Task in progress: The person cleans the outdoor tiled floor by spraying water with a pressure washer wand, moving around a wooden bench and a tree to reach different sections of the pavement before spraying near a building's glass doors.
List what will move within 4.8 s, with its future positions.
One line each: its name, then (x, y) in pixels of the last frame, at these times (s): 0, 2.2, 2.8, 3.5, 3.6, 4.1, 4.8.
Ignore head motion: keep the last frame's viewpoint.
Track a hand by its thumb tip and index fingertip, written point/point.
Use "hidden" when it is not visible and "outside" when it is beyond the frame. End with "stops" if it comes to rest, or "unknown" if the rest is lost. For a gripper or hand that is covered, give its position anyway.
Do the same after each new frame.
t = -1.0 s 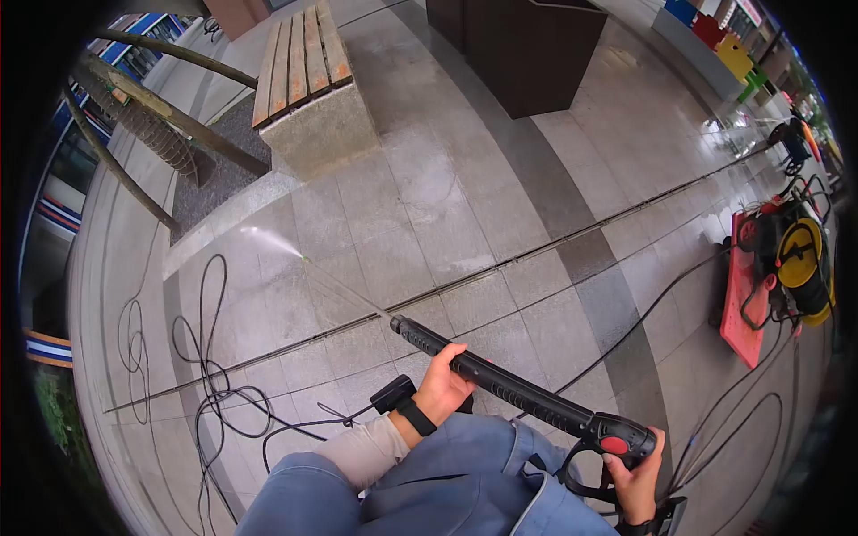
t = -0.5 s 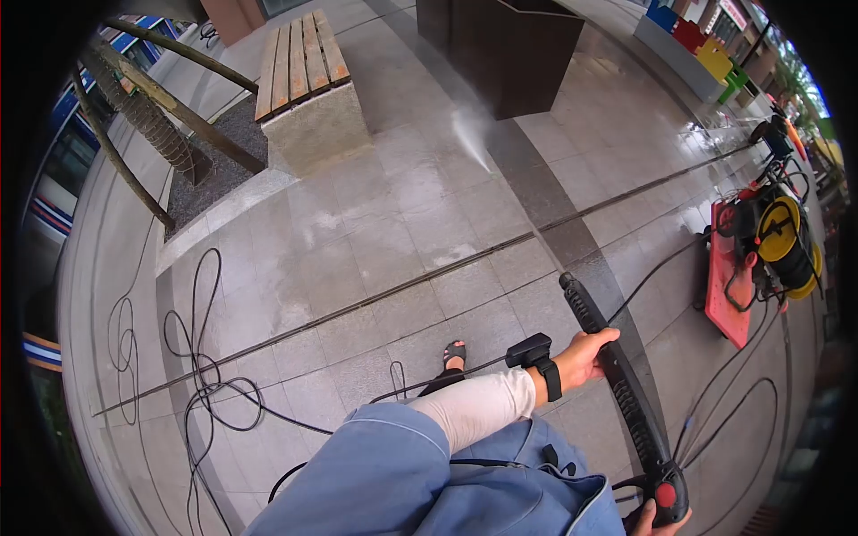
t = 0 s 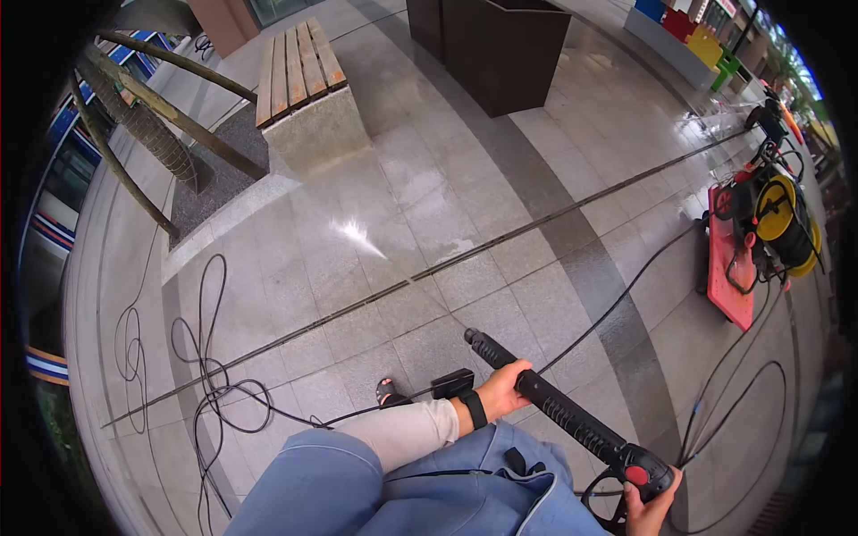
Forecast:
black pressure washer wand: (547, 399) (210, 288) (175, 236) (192, 178) (201, 156) (220, 95) (212, 46)
left hand: (530, 365)/(531, 372) (242, 268)/(245, 274) (180, 214)/(185, 220) (196, 162)/(200, 165) (203, 141)/(206, 145) (221, 86)/(223, 89) (204, 45)/(205, 45)
right hand: (632, 486)/(661, 467) (157, 366)/(148, 353) (155, 325)/(147, 312) (179, 239)/(178, 222) (193, 212)/(196, 195) (213, 125)/(220, 106) (202, 42)/(207, 27)

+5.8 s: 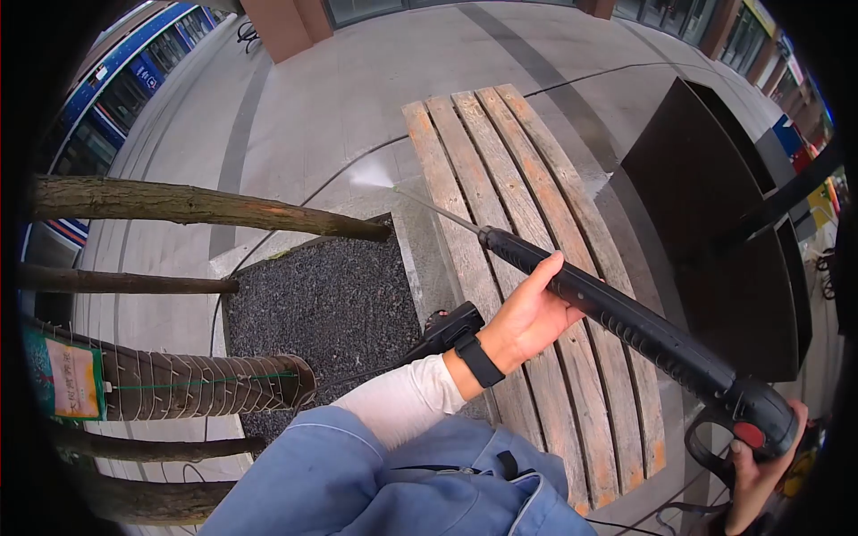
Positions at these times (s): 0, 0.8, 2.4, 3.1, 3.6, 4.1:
black pressure washer wand: (595, 297) (392, 52) (415, 7) outside outside outside
left hand: (556, 255)/(578, 268) (355, 75)/(365, 79) (395, 21)/(400, 25) (357, 11)/(358, 12) outside outside
right hand: (739, 445)/(790, 398) (456, 30)/(479, 2) outside outside outside outside

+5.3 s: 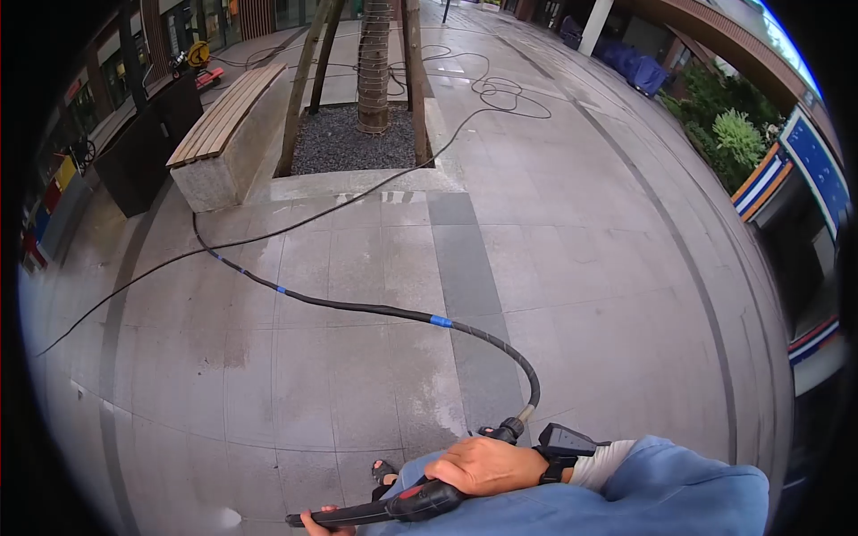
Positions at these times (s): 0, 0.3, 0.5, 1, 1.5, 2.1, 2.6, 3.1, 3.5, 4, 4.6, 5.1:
black pressure washer wand: (369, 513) (573, 413) (648, 353) (721, 382) (725, 411) (709, 361) (704, 308) (680, 270) (690, 325) (713, 340) (720, 364) (678, 399)
left hand: (315, 510)/(325, 508) (487, 413)/(497, 420) (599, 332)/(605, 341) (722, 375)/(715, 383) (721, 406)/(717, 409) (702, 352)/(700, 357) (696, 295)/(694, 299) (670, 261)/(669, 264) (678, 321)/(678, 323) (702, 334)/(701, 335) (708, 351)/(707, 354) (656, 408)/(657, 405)
right hand: (447, 480)/(440, 470) (653, 390)/(655, 376) (700, 380)/(706, 360) (733, 416)/(739, 421) (736, 441)/(736, 446) (736, 399)/(740, 398) (726, 344)/(729, 345) (715, 303)/(720, 299) (723, 324)/(722, 313) (748, 346)/(746, 340) (754, 372)/(757, 363) (719, 348)/(715, 330)

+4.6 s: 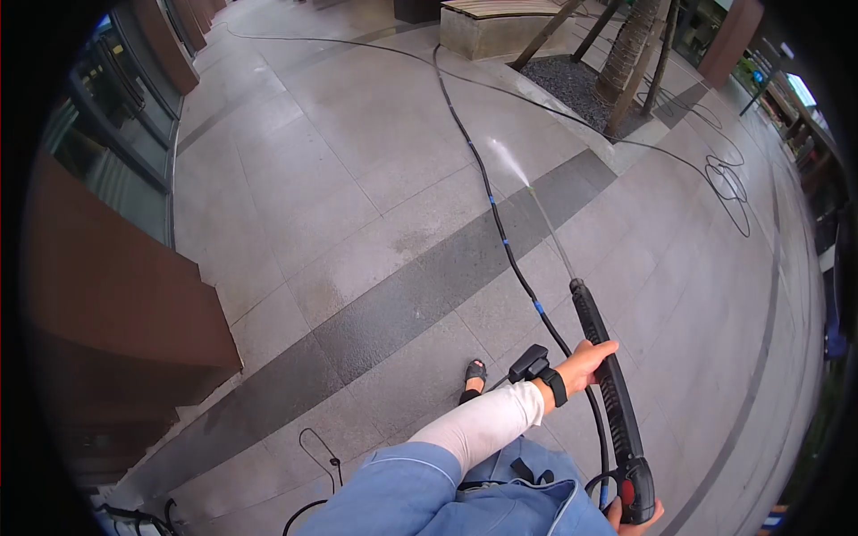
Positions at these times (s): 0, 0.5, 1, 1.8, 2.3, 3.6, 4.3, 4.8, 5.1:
black pressure washer wand: (611, 379) (491, 226) (501, 100) (476, 59) (443, 26) (434, 14) (398, 25) (439, 14) (370, 18)
left hand: (617, 344)/(613, 353) (469, 214)/(476, 224) (509, 95)/(512, 110) (488, 60)/(489, 67) (445, 25)/(446, 30) (440, 16)/(441, 20) (399, 33)/(402, 37) (446, 14)/(447, 18) (369, 25)/(372, 28)
right hand: (632, 497)/(653, 492) (614, 273)/(632, 246) (532, 116)/(555, 103) (470, 54)/(492, 47) (461, 20)/(467, 20) (440, 6)/(452, 3) (427, 3)/(433, 3) (432, 3)/(447, 1) (390, 1)/outside

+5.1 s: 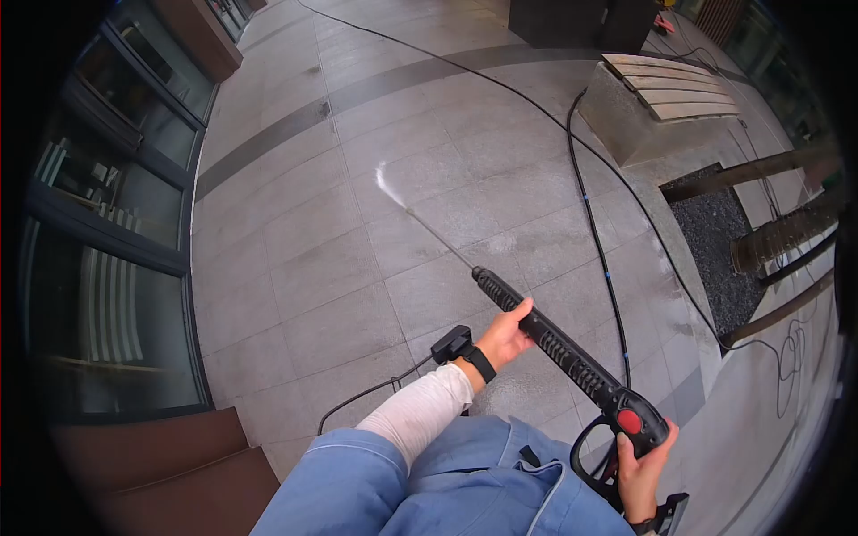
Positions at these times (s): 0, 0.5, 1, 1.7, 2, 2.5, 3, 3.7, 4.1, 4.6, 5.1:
black pressure washer wand: (544, 335) (561, 297) (559, 285) (396, 342) (290, 231) (270, 217) (315, 192) (326, 164) (321, 151) (376, 115) (508, 112)
left hand: (530, 299)/(535, 307) (548, 269)/(552, 280) (563, 253)/(562, 266) (427, 301)/(431, 316) (313, 206)/(319, 217) (292, 207)/(297, 214) (347, 175)/(352, 187) (367, 152)/(369, 166) (346, 144)/(347, 153) (383, 125)/(386, 132) (531, 118)/(528, 128)
right hand: (624, 438)/(659, 417) (624, 389)/(657, 378) (584, 401)/(622, 399) (342, 488)/(368, 521) (255, 321)/(274, 317) (246, 265)/(266, 255) (258, 269)/(274, 266) (234, 229)/(240, 233) (288, 198)/(314, 185) (382, 133)/(424, 129) (443, 127)/(476, 131)

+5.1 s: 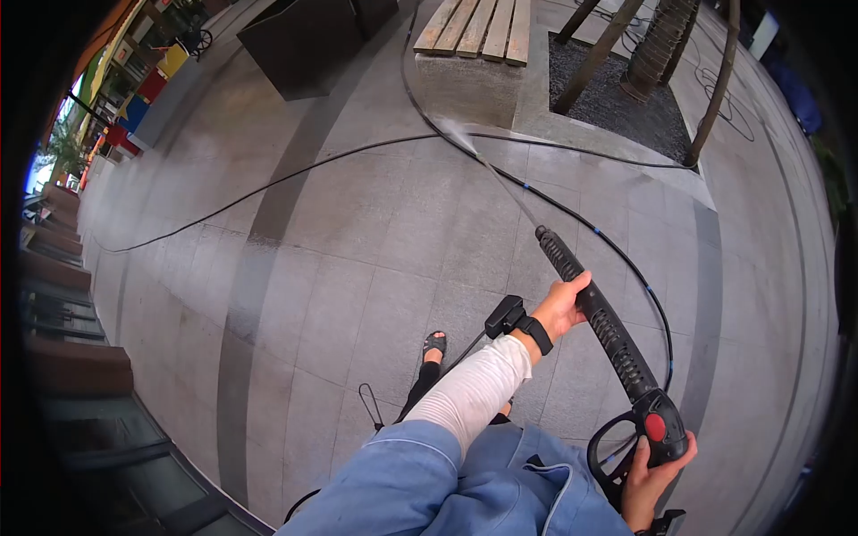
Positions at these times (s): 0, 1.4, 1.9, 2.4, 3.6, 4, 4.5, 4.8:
black pressure washer wand: (599, 315) (407, 239) (515, 240) (488, 206) (469, 210) (371, 256) (542, 384) (441, 421)
left hand: (587, 272)/(590, 283) (396, 220)/(406, 228) (502, 203)/(509, 215) (477, 181)/(484, 193) (471, 182)/(479, 194) (367, 231)/(377, 239) (527, 328)/(531, 330) (418, 367)/(427, 367)
right hand: (648, 443)/(687, 428) (490, 309)/(524, 276) (593, 357)/(638, 336) (574, 288)/(620, 267) (532, 329)/(587, 298) (467, 335)/(504, 291) (614, 507)/(653, 487) (538, 510)/(575, 488)

